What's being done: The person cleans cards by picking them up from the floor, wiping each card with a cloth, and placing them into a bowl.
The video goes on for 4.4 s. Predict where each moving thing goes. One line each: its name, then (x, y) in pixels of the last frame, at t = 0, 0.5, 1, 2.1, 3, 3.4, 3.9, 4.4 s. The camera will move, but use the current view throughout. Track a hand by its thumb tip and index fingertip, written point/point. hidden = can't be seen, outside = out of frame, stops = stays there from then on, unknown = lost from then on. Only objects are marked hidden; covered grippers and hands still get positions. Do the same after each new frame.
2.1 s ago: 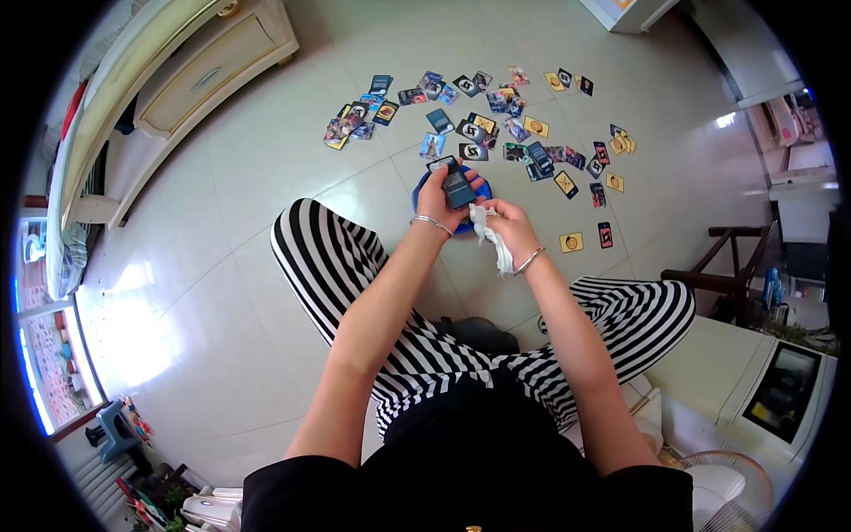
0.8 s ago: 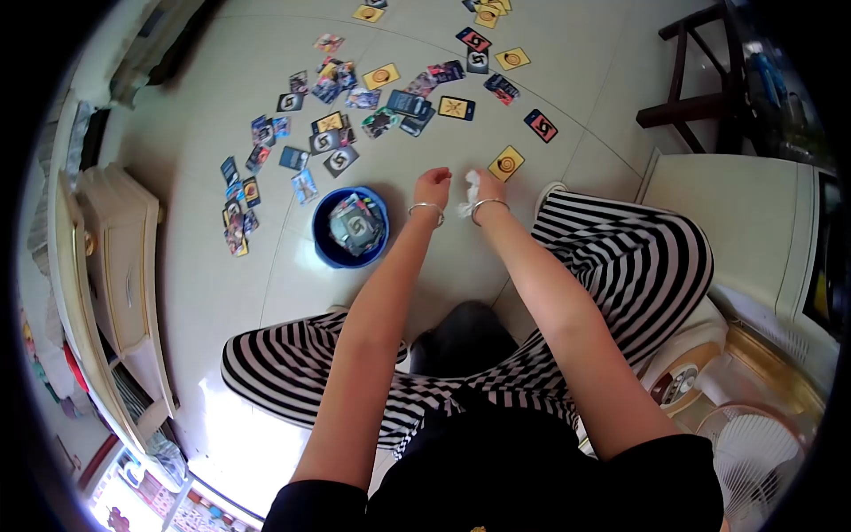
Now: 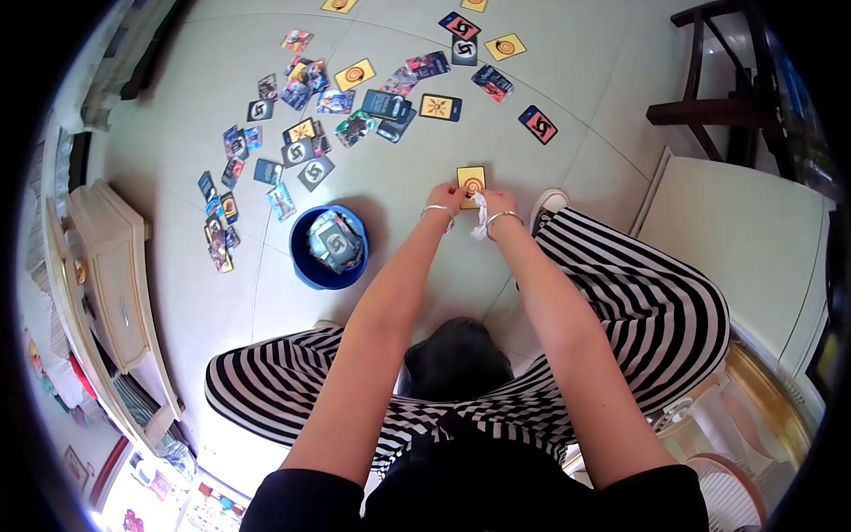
white cloth: (480, 215) (370, 291) (261, 356) (246, 346) (258, 378) (244, 346) (268, 363) (317, 361)
yellow card with orange spiral: (471, 185) (319, 256) (290, 318) (295, 323) (284, 309) (291, 312) (289, 296) (298, 293)
left hand: (464, 192)/(459, 198) (316, 274)/(313, 246) (252, 320)/(261, 311) (243, 332)/(253, 327) (237, 342)/(250, 332) (244, 342)/(252, 332) (243, 333)/(245, 316) (262, 335)/(257, 311)
right hand: (482, 188)/(483, 192) (330, 267)/(344, 257) (273, 353)/(257, 352) (253, 344)/(241, 345) (267, 375)/(254, 377) (252, 341)/(239, 346) (278, 355)/(260, 361) (291, 339)/(293, 342)

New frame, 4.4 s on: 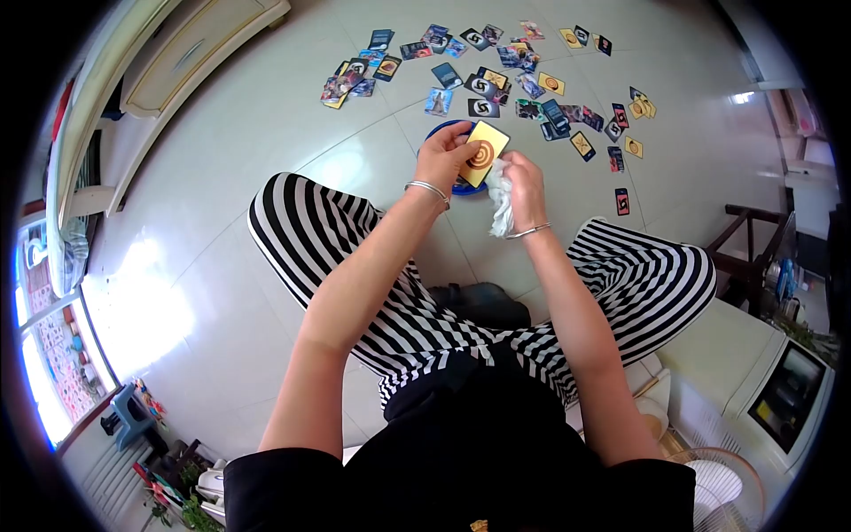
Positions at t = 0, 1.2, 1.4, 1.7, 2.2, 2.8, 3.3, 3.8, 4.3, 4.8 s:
white cloth: (500, 197) (497, 198) (535, 182) (644, 180) (650, 219) (627, 222) (644, 175) (489, 90) (467, 134) (469, 172)
yellow card with orange spiral: (481, 153) (447, 157) (448, 159) (449, 163) (449, 163) (449, 163) (449, 163) hidden hidden hidden
red and navy card with black emblem: (621, 201) (621, 201) (621, 201) (621, 201) (621, 201) (622, 202) (619, 138) (491, 131) (467, 138) (462, 140)
left hand: (476, 141)/(473, 128) (465, 173)/(461, 165) (515, 140)/(517, 145) (623, 138)/(623, 143) (633, 189)/(630, 190) (625, 199)/(619, 198) (633, 130)/(630, 117) (468, 97)/(502, 102) (453, 116)/(487, 113) (440, 114)/(470, 110)
right hand: (504, 164)/(496, 168) (484, 165)/(487, 176) (518, 145)/(517, 159) (627, 148)/(626, 155) (645, 196)/(644, 203) (627, 202)/(627, 209) (629, 142)/(626, 149) (495, 93)/(494, 86) (485, 136)/(475, 125) (479, 172)/(472, 165)

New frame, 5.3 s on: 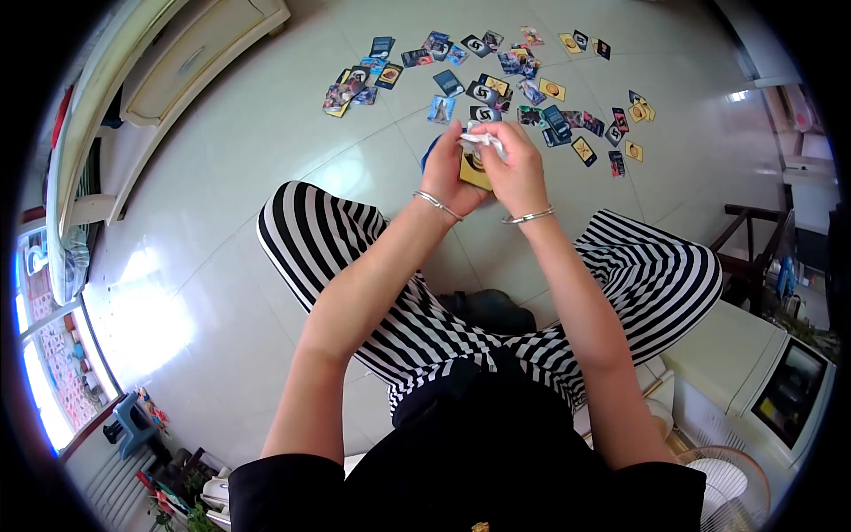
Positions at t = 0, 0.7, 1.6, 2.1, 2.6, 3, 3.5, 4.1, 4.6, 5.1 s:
white cloth: (483, 141) (472, 158) (518, 212) (525, 192) (499, 208) (485, 196) (526, 181) (567, 150) (565, 159) (597, 159)
red and navy card with black emblem: (475, 164) (473, 157) (489, 153) (485, 149) (471, 162) (463, 168) (462, 171) stops
dark teal card with grey back: (555, 118) (555, 118) (555, 118) (555, 118) (555, 118) (555, 118) (555, 118) (555, 118) (548, 133) (580, 120)
navy card with yellow panel: hidden hidden hidden hidden hidden hidden hidden hidden (539, 158) (567, 144)
left hand: (461, 127)/(493, 126) (458, 125)/(492, 120) (485, 138)/(491, 131) (478, 132)/(484, 130) (471, 158)/(475, 152) (466, 157)/(461, 150) (508, 148)/(507, 141) (555, 125)/(549, 122) (544, 129)/(540, 131) (573, 116)/(570, 120)
right hand: (485, 141)/(482, 131) (485, 154)/(477, 146) (516, 158)/(506, 161) (506, 159)/(508, 166) (489, 164)/(491, 171) (477, 168)/(481, 173) (526, 155)/(529, 160) (561, 123)/(569, 122) (558, 134)/(560, 140) (590, 129)/(590, 132)

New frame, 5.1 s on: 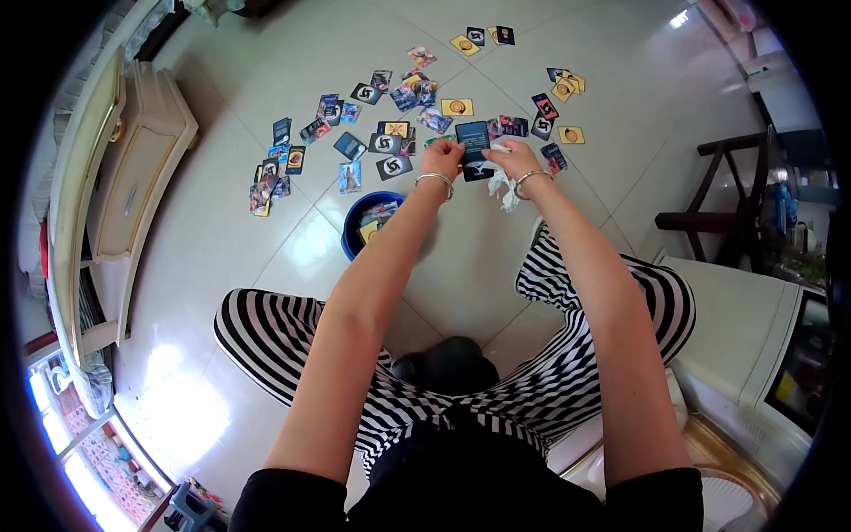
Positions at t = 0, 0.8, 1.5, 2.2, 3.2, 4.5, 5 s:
white cloth: (503, 182) (498, 158) (358, 244) (284, 267) (317, 243) (338, 263) (377, 296)
dark teal card with grey back: (473, 144) (475, 145) (331, 254) (308, 263) (341, 262) (329, 256) (353, 250)
navy card with yellow panel: (477, 169) (459, 189) stops
left hand: (463, 144)/(462, 148) (443, 133)/(457, 142) (298, 232)/(324, 213) (280, 247)/(299, 229) (307, 235)/(339, 228) (292, 228)/(321, 211) (333, 229)/(347, 213)
right hand: (482, 153)/(488, 154) (487, 123)/(484, 129) (335, 218)/(342, 207) (299, 266)/(289, 267) (333, 247)/(327, 236) (345, 264)/(334, 262) (358, 259)/(353, 265)

